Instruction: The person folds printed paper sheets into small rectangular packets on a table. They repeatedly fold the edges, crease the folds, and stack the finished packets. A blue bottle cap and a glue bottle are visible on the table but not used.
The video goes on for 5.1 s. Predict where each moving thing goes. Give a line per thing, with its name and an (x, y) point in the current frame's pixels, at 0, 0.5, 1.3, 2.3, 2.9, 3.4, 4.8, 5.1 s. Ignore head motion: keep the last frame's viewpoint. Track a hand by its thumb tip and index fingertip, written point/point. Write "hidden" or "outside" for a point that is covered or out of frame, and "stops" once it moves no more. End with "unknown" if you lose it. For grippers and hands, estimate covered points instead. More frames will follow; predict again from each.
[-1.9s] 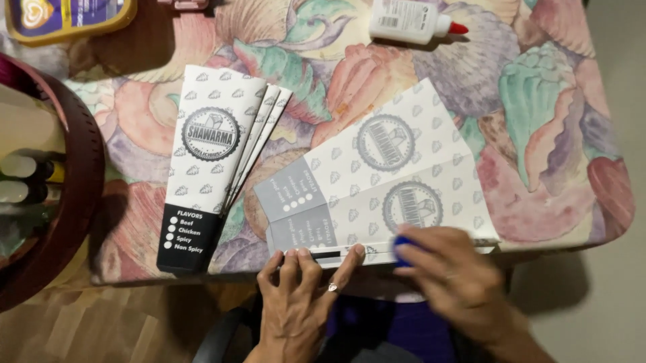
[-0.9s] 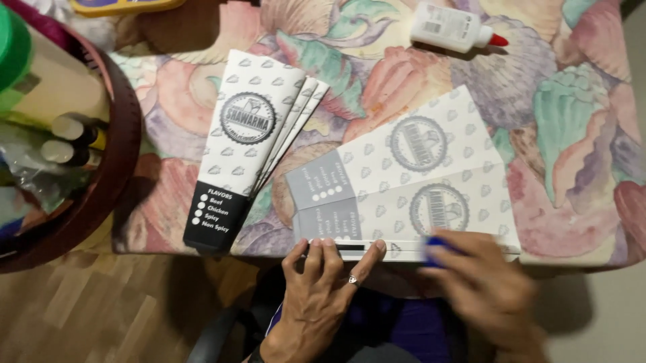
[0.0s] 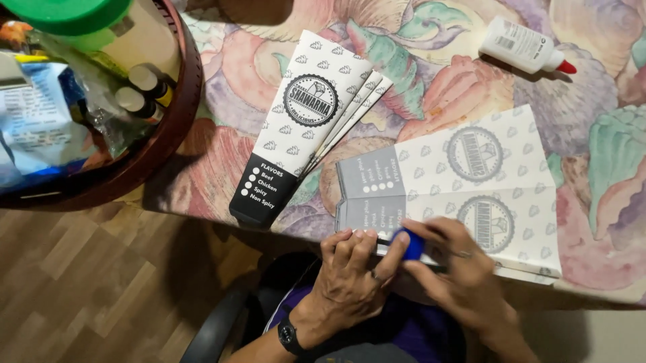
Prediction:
blue bottle cap: (408, 244) (403, 240) (405, 242) (323, 189) stops
printed shawarma wrapper sheet: (454, 214) (460, 217) (460, 219) (462, 221) (465, 218) (467, 212) (470, 221) (476, 227)
left hand: (388, 270)/(404, 241) (421, 263)/(401, 235) (413, 264)/(406, 251) (372, 250)/(351, 263) (415, 266)/(405, 268) (421, 268)/(429, 250) (424, 259)/(413, 238) (396, 222)/(384, 244)
right hand: (407, 262)/(428, 225) (446, 272)/(455, 256) (449, 265)/(455, 258) (454, 262)/(458, 256) (454, 256)/(457, 253) (468, 255)/(450, 240) (437, 246)/(435, 237) (438, 246)/(434, 243)

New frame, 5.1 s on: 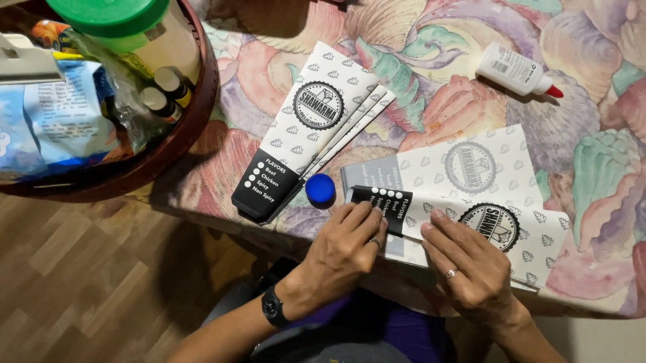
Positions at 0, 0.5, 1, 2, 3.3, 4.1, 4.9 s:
left hand: (386, 218)/(374, 239) (387, 219)/(365, 249) (378, 227)/(389, 225) (391, 220)/(380, 236) (397, 223)/(402, 231) (399, 227)/(405, 233) (401, 230)/(403, 229)
right hand: (424, 242)/(421, 240) (485, 270)/(473, 255) (506, 276)/(501, 265) (501, 273)/(497, 262) (525, 275)/(507, 265) (506, 273)/(501, 264) (516, 291)/(494, 263)

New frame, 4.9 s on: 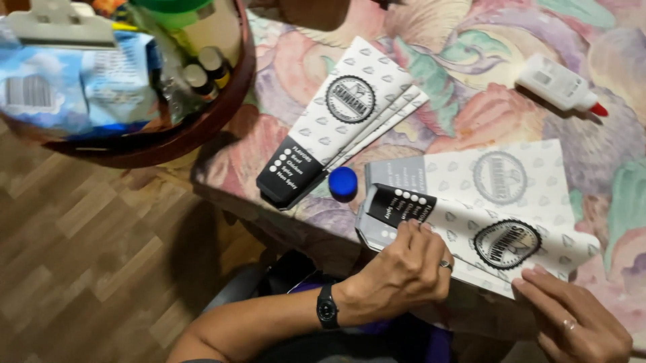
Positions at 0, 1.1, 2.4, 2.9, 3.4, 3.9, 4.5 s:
blue bottle cap: (342, 183) (416, 204) (376, 200) (555, 231) (446, 205) (607, 254) (603, 253)
printed shawarma wrapper sheet: (479, 234) (453, 220) (475, 225) (463, 230) (462, 229) (469, 230) (327, 112)
left hand: (428, 236)/(429, 235) (429, 261)/(440, 239) (427, 260)/(442, 257) (419, 252)/(451, 244) (421, 265)/(441, 246) (437, 244)/(456, 241) (315, 145)/(296, 131)
right hand: (541, 315)/(520, 282) (409, 212)/(395, 190) (378, 195)/(368, 188) (536, 247)/(534, 225) (442, 217)/(431, 201) (594, 256)/(607, 247) (593, 252)/(605, 242)

